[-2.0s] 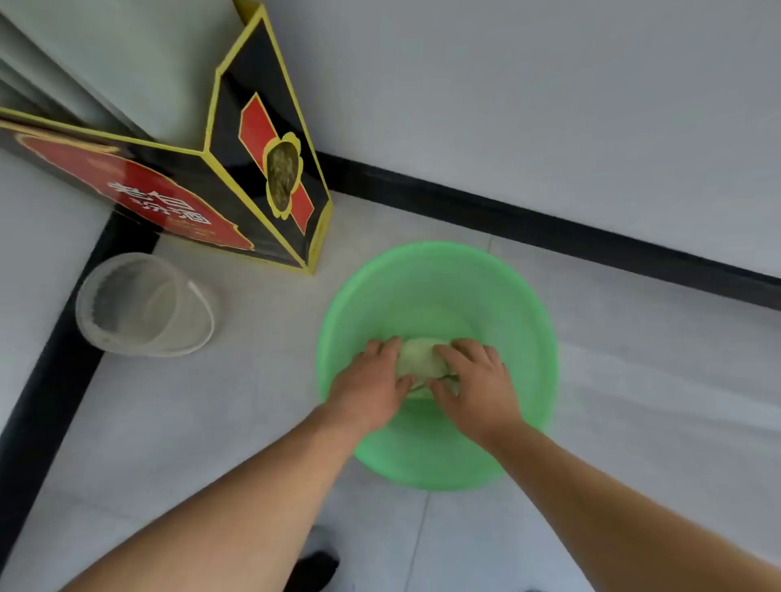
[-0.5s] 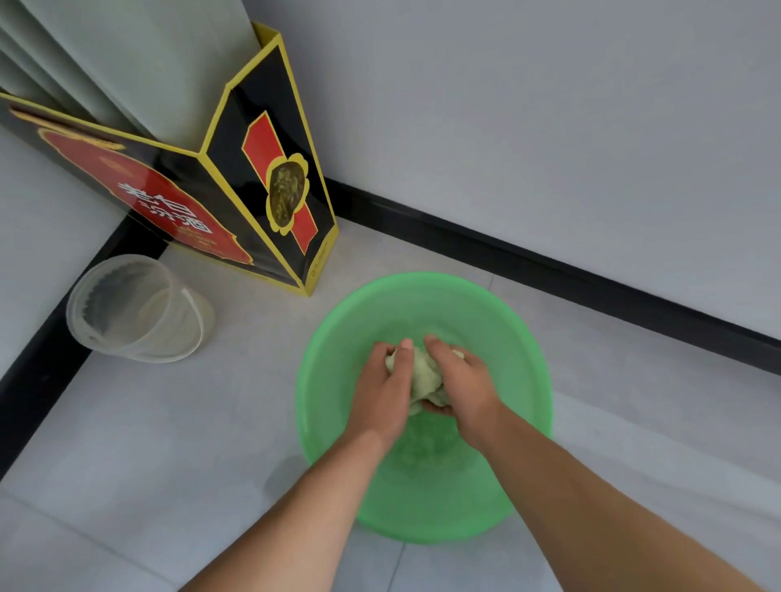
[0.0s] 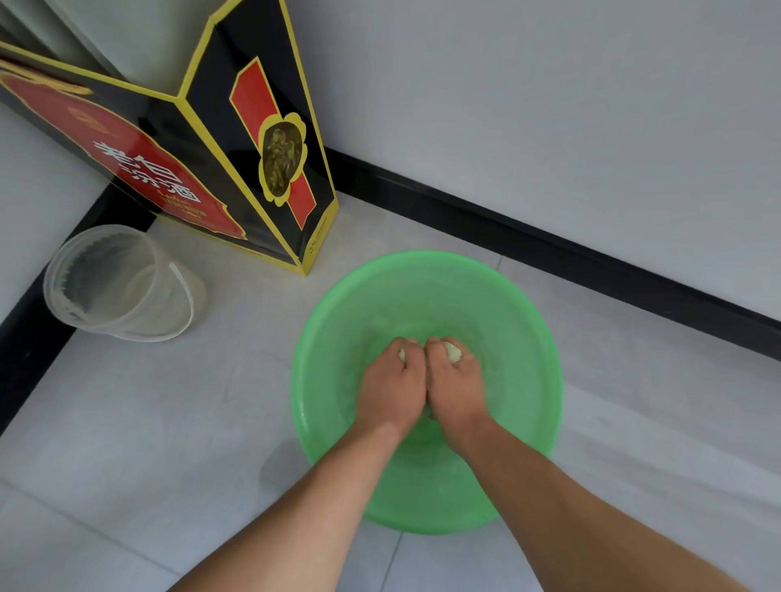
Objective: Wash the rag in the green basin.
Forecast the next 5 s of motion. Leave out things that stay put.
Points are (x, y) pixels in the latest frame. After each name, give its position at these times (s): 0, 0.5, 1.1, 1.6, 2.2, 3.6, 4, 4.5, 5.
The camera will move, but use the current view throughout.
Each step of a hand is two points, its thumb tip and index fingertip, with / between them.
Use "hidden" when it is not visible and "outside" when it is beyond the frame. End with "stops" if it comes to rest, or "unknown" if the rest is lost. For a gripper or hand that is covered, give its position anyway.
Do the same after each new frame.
light green rag: (449, 354) (420, 370) (419, 360) (425, 369) (419, 340) (414, 337) (430, 334) (421, 360) hidden
left hand: (409, 340)/(418, 362) (409, 340)/(404, 354) (408, 314)/(410, 342) (406, 326)/(413, 354) (412, 313)/(413, 330) (400, 311)/(405, 338) (389, 327)/(394, 361) (424, 333)/(414, 342) unknown
right hand: (426, 348)/(423, 360) (417, 351)/(416, 355) (419, 328)/(413, 345) (424, 347)/(427, 363) (422, 314)/(417, 324) (413, 310)/(408, 332) (413, 336)/(420, 347) (428, 343)/(437, 320) unknown

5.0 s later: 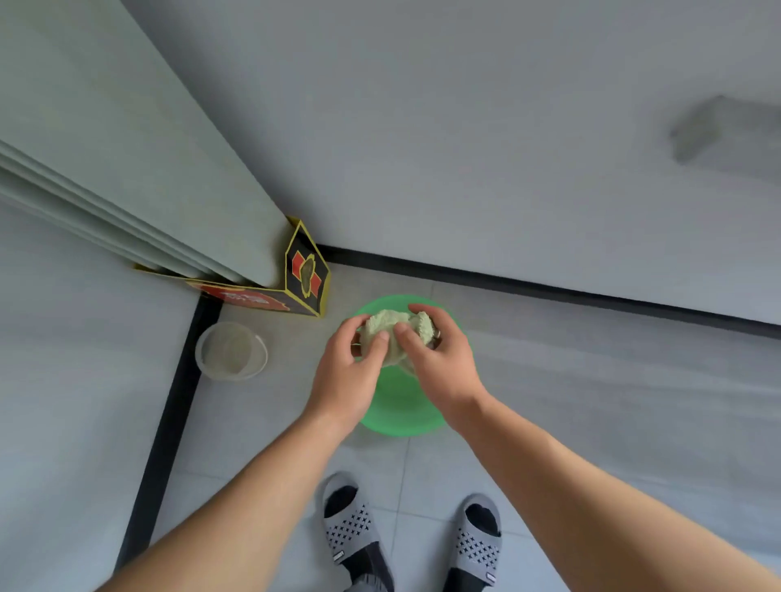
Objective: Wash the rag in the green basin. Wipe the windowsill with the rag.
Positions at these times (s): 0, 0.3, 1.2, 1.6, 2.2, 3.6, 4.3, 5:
light green rag: (397, 334) (578, 265) outside outside outside outside outside outside
left hand: (388, 330)/(382, 319) (554, 259)/(555, 246) outside outside outside outside outside outside
right hand: (401, 326)/(405, 309) (592, 257)/(594, 227) outside outside outside outside outside outside

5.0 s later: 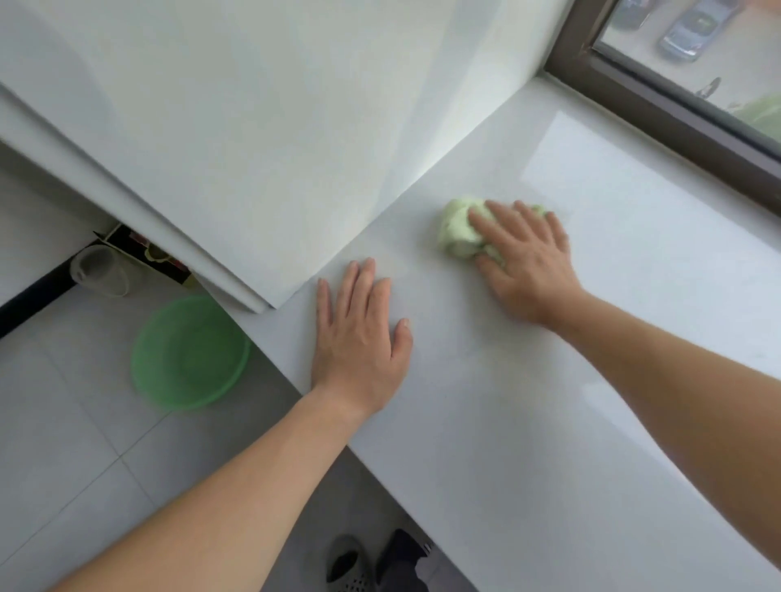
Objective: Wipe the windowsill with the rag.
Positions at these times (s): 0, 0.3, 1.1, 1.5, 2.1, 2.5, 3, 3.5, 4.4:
light green rag: (482, 229) (458, 326) (392, 303) (359, 347) (477, 268) (550, 215) (637, 176) (643, 212) (615, 285)
left hand: (400, 318)/(382, 279) (380, 343)/(367, 307) (365, 384)/(306, 355) (380, 435)/(317, 412) (398, 387)/(365, 352) (470, 283)/(453, 252) (475, 279)/(467, 234) (474, 275)/(467, 230) (471, 267)/(463, 233)
right hand: (481, 254)/(474, 210) (454, 360)/(441, 310) (397, 332)/(369, 292) (369, 372)/(334, 343) (477, 298)/(461, 255) (546, 241)/(539, 199) (630, 197)/(635, 163) (623, 230)/(637, 194) (586, 305)/(606, 266)

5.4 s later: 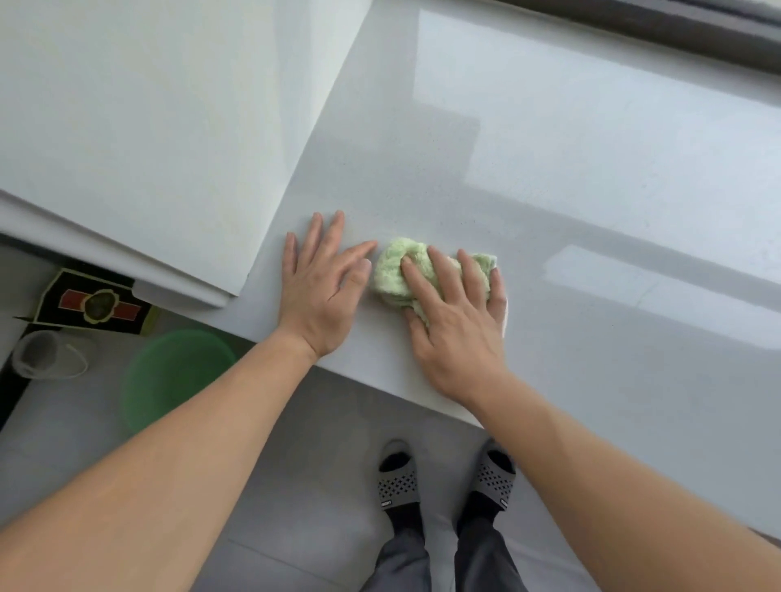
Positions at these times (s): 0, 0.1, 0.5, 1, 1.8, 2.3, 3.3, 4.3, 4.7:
light green rag: (427, 275) (412, 338) (498, 324) (540, 299) (587, 99) (575, 44) (615, 139) (564, 297) (551, 306)
left hand: (362, 258)/(375, 238) (365, 262)/(374, 237) (381, 284)/(377, 242) (433, 275)/(429, 241) (499, 177)/(476, 141) (516, 176)/(472, 151) (519, 173)/(483, 137) (497, 201)/(497, 202) (489, 271)/(481, 243)
right hand: (412, 311)/(407, 261) (410, 377)/(389, 326) (483, 363)/(481, 308) (530, 333)/(526, 282) (576, 122)/(575, 84) (561, 66)/(561, 30) (609, 171)/(600, 130) (566, 335)/(546, 282) (542, 345)/(533, 290)

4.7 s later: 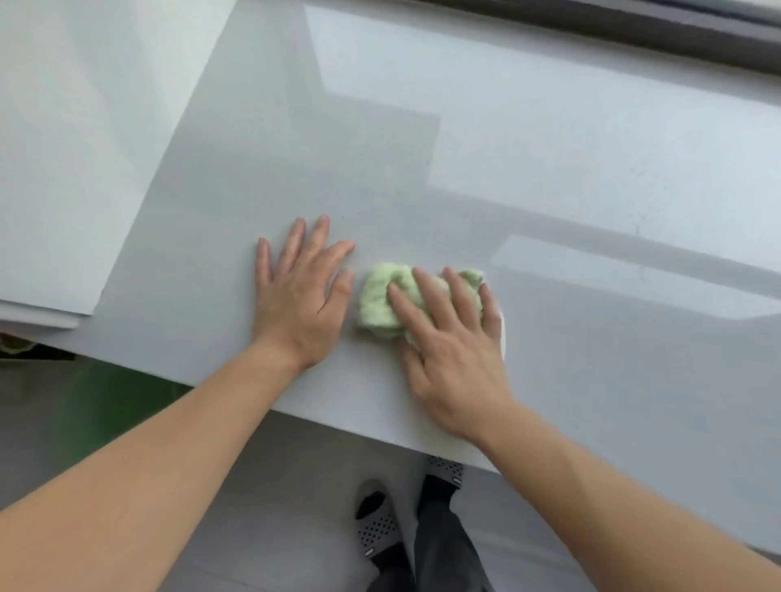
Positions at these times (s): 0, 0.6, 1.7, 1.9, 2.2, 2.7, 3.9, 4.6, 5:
light green rag: (415, 299) (464, 406) (603, 125) (552, 168) (571, 63) (658, 66) (630, 209) (607, 335) (659, 390)
left hand: (346, 268)/(350, 239) (357, 280)/(346, 236) (479, 182)/(462, 149) (489, 175)/(467, 137) (496, 172)/(469, 134) (513, 177)/(472, 133) (514, 179)/(478, 149) (518, 320)/(503, 263) (514, 312)/(498, 259)
right hand: (408, 340)/(396, 284) (471, 445)/(444, 390) (586, 153)/(595, 112) (547, 203)/(537, 156) (552, 87)/(556, 49) (641, 89)/(650, 54) (629, 242)/(618, 194) (591, 372)/(592, 317) (640, 428)/(646, 372)

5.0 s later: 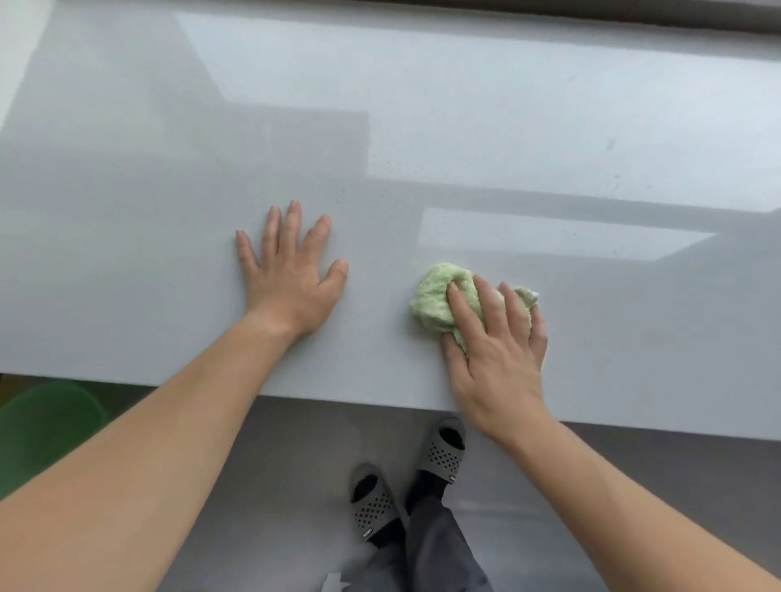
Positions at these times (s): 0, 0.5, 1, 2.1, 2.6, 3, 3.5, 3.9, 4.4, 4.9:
light green rag: (464, 303) (493, 277) (502, 193) (482, 33) (529, 100) (545, 149) (545, 229) (547, 256) (541, 344) (577, 380)
left hand: (338, 259)/(320, 214) (393, 260)/(374, 219) (424, 213)/(400, 175) (452, 146)/(417, 107) (451, 147)/(415, 107) (452, 147)/(415, 110) (463, 159)/(425, 136) (478, 274)/(460, 229) (479, 271)/(465, 233) (489, 282)/(467, 233)
right hand: (451, 338)/(454, 290) (485, 310)/(482, 262) (493, 224)/(487, 180) (483, 54)/(467, 23) (532, 127)/(517, 91) (548, 176)/(528, 140) (553, 264)/(528, 222) (544, 290)/(530, 244) (542, 379)/(522, 328) (579, 417)/(559, 363)

